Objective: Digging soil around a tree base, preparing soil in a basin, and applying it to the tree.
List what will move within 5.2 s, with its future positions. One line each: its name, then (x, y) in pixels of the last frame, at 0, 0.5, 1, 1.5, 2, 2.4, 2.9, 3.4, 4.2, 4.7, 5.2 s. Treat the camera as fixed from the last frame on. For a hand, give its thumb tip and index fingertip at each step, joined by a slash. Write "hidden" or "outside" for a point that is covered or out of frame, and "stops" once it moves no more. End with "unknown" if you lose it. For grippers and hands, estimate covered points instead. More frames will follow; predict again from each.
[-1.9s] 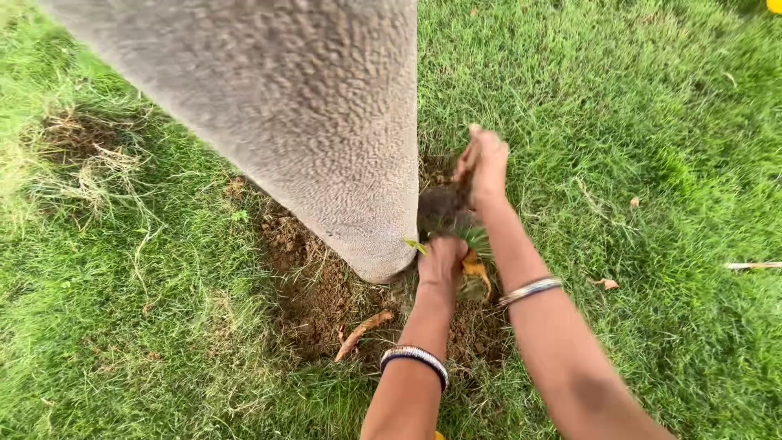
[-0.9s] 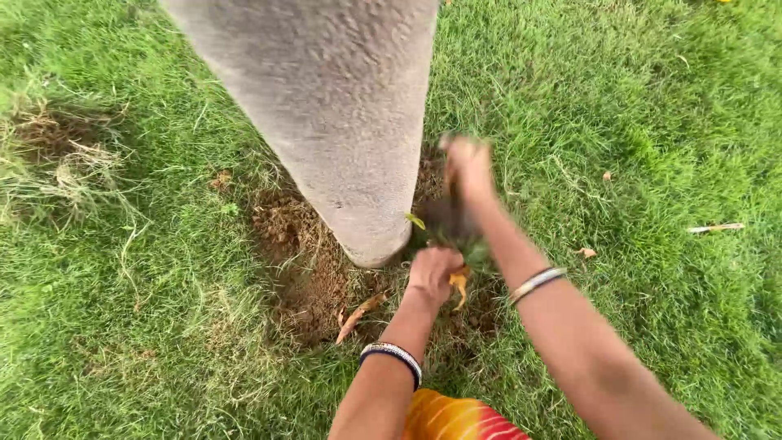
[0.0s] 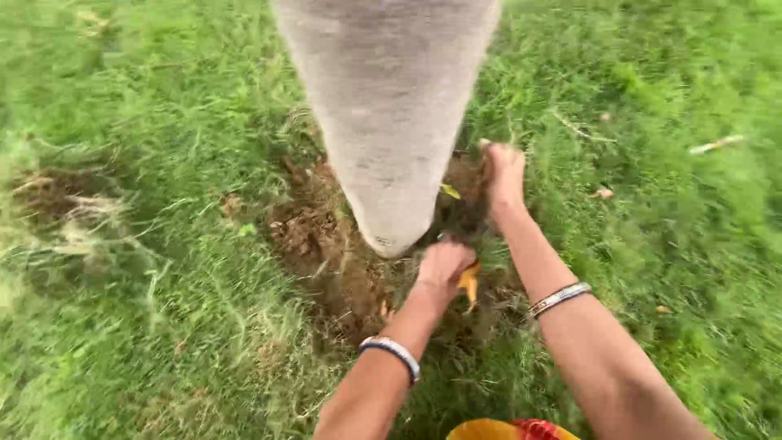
hand hoe with wooden handle: (474, 202) (467, 223) (470, 221) (487, 211) (464, 210) (443, 220) (439, 246) (403, 269) (324, 188) (390, 271) (424, 258)
clump of pulled grass: (462, 244) (447, 262) (454, 262) (464, 235) (460, 252) (434, 270) (395, 268) (365, 235) (306, 239) (318, 236) (301, 190)
dry orange leaf: (468, 284) (423, 310) (433, 285) (450, 267) (444, 284) (421, 281) (383, 276) (366, 230) (311, 269) (297, 265) (282, 224)
left hand: (458, 276)/(463, 267) (437, 279)/(443, 266) (440, 277)/(444, 262) (428, 255)/(447, 232) (438, 274)/(449, 270) (416, 277)/(413, 274) (387, 267)/(383, 266) (367, 229)/(365, 201) (339, 253)/(325, 241) (328, 256)/(315, 235) (326, 201)/(310, 205)
right hand: (490, 148)/(493, 155) (494, 163)/(490, 172) (505, 170)/(503, 177) (512, 165)/(518, 178) (482, 170)/(493, 160) (443, 208)/(445, 191) (420, 241)/(424, 245) (354, 256)/(371, 261) (283, 176)/(294, 182) (360, 271)/(376, 270) (379, 247)/(389, 250)

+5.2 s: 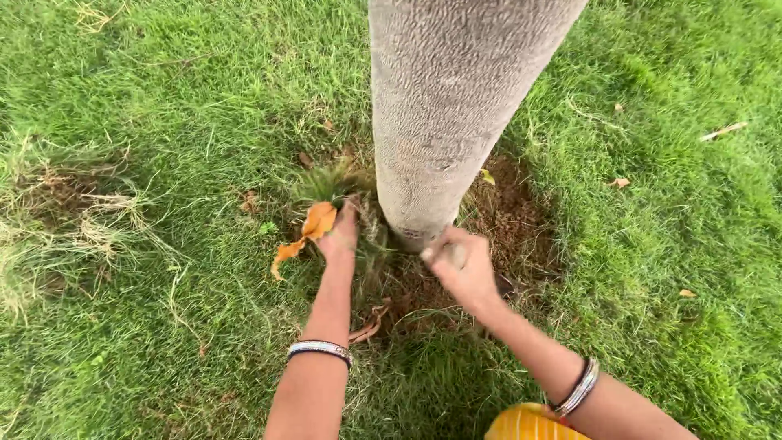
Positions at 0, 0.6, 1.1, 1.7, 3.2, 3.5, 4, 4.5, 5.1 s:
hand hoe with wooden handle: (464, 260) (478, 229) (478, 229) (478, 229) (478, 229) (463, 221) (524, 192) (487, 124) (488, 99)
clump of pulled grass: (332, 196) (351, 221) (330, 218) (237, 184) (147, 172) stops
dry orange leaf: (309, 230) (305, 254) (298, 263) (207, 242) (180, 247) stops
left hand: (351, 205)/(334, 209) (348, 221)/(326, 230) (334, 224)/(341, 226) (242, 179)/(251, 179) (369, 233)/(366, 240) (451, 261)/(441, 268) (482, 197)/(471, 180) (474, 184)/(474, 198) (477, 205)/(474, 217)
right hand: (428, 251)/(436, 254) (400, 276)/(399, 243) (371, 265)/(352, 204) (281, 220)/(255, 164) (417, 273)/(410, 260) (478, 226)/(473, 214) (515, 173)/(522, 170) (499, 89)/(509, 96) (498, 46)/(511, 64)

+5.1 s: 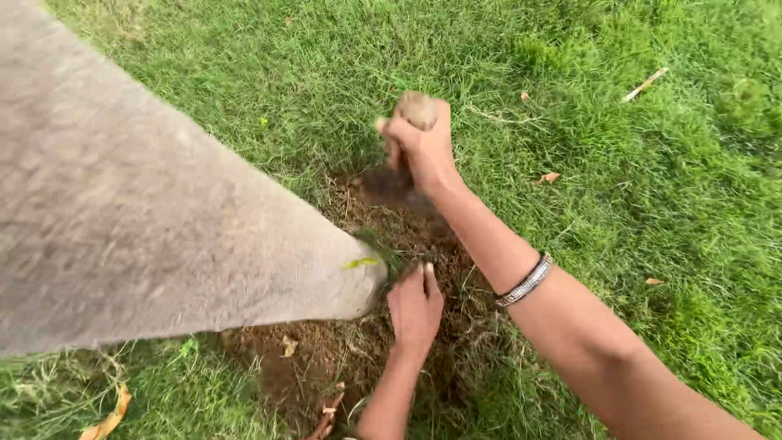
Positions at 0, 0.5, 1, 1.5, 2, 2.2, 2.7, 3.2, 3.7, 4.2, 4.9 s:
hand hoe with wooden handle: (401, 165) (405, 182) (477, 205) (465, 256) (436, 302) (419, 310) (419, 336) (392, 314) (396, 315) (440, 237) (434, 232)
left hand: (431, 267)/(432, 278) (416, 267)/(402, 240) (439, 279)/(427, 271) (378, 326)/(367, 329) (362, 339)/(349, 345) (359, 348)/(352, 356) (374, 367)/(372, 374) (364, 369)/(354, 373) (343, 357)/(330, 345) (392, 338)/(381, 331) (412, 288)/(383, 246)
right hand: (384, 121)/(407, 133) (393, 141)/(413, 159) (505, 152)/(515, 155) (490, 188)/(508, 199) (452, 240)/(457, 247) (413, 258)/(420, 262) (402, 307)/(417, 298) (373, 341)/(383, 310) (371, 348)/(386, 337) (419, 244)/(438, 232) (429, 198)/(440, 194)

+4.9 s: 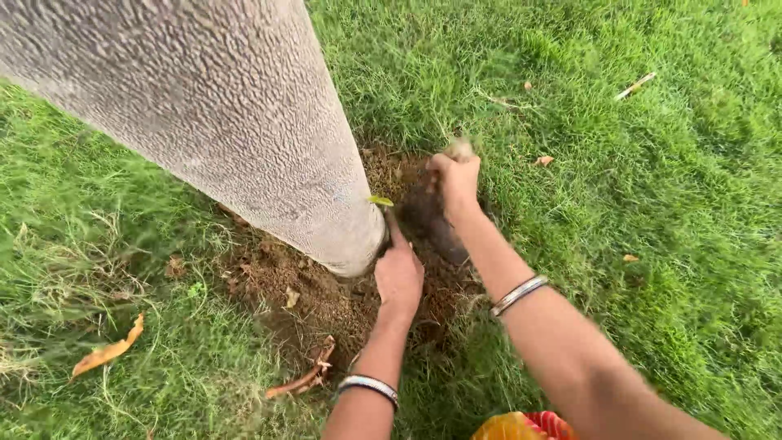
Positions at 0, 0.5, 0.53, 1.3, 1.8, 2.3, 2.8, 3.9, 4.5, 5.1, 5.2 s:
hand hoe with wooden handle: (431, 202) (398, 148) (391, 173) (388, 137) (409, 143) (421, 163) (433, 221) (422, 256) (416, 272) (425, 239) (408, 259)
left hand: (407, 254)/(382, 212) (414, 245)/(414, 244) (413, 244)/(413, 244) (412, 233)/(417, 237) (408, 241)/(395, 215) (418, 227)/(427, 235) (408, 256)/(409, 256) (394, 294)/(403, 276) (402, 306)/(395, 311) stops
right hand: (430, 164)/(441, 160) (417, 78)/(414, 91) (409, 88)/(408, 104) (367, 101)/(385, 102) (406, 97)/(425, 102) (419, 101)/(429, 124) (432, 165)/(448, 166) (397, 220)/(413, 192) (389, 279)/(407, 263) (418, 224)/(429, 222) (404, 235)/(411, 226)

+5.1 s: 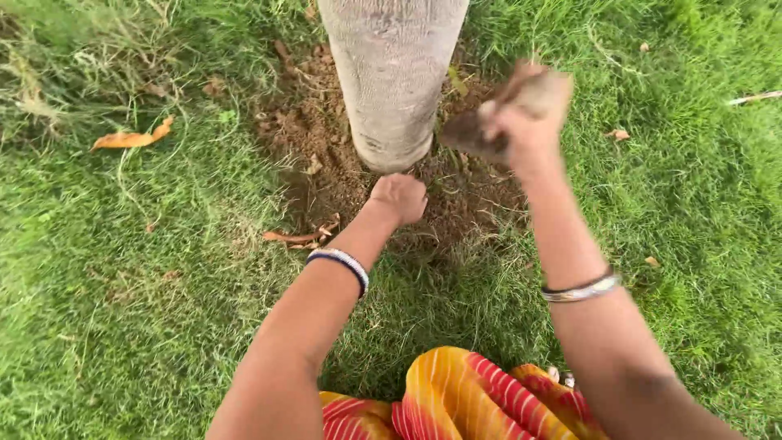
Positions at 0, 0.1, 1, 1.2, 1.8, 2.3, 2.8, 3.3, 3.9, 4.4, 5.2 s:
hand hoe with wooden handle: (485, 125) (453, 145) (499, 104) (466, 137) (453, 138) (455, 152) (444, 148) (492, 131) (526, 82) (502, 93) (569, 64)
small handful of grass strands: hidden hidden hidden hidden (386, 218) (375, 188) (353, 200) (371, 200) (425, 167) (422, 156) (411, 165)
left hand: (423, 199)/(410, 203) (421, 204)/(410, 206) (429, 197)/(429, 202) (416, 205)/(410, 211) (403, 211)/(397, 216) (403, 209)/(397, 213) (396, 212)/(389, 213) (412, 212)/(406, 216) (468, 139)/(457, 131) (446, 161)/(445, 166) (433, 176)/(432, 180)
right hand: (486, 105)/(497, 109) (459, 120)/(472, 112) (489, 88)/(502, 88) (440, 141)/(464, 122) (448, 149)/(467, 110) (431, 169)/(445, 145) (417, 168)/(429, 131) (504, 99)/(507, 107) (553, 27)/(574, 23) (511, 33)/(525, 26) outside

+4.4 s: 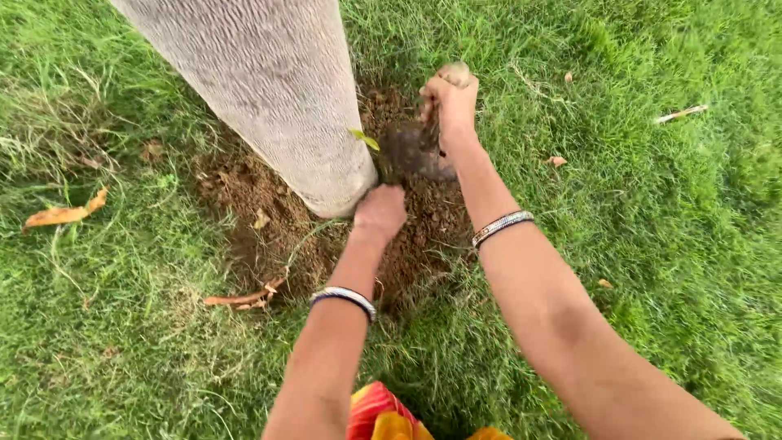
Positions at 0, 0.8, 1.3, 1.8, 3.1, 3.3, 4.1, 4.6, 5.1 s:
hand hoe with wooden handle: (425, 141) (469, 113) (446, 135) (438, 183) (470, 178) (479, 173) stops
small handful of grass strands: (367, 202) (353, 213) (362, 209) (365, 223) (392, 183) (393, 172) (474, 152) (610, 188) outside
left hand: (390, 204)/(391, 209) (376, 222)/(377, 225) (384, 227)/(383, 228) (400, 237)/(385, 232) (396, 216)/(399, 198) (398, 204)/(400, 192) (474, 152)/(461, 168) (598, 192)/(582, 187) outside
right hand: (429, 84)/(440, 77) (512, 44)/(517, 38) (449, 94)/(472, 82) (450, 132)/(466, 120) (515, 161)/(525, 136) (477, 191)/(475, 159) (483, 154)/(485, 151) (628, 188)/(624, 192) outside

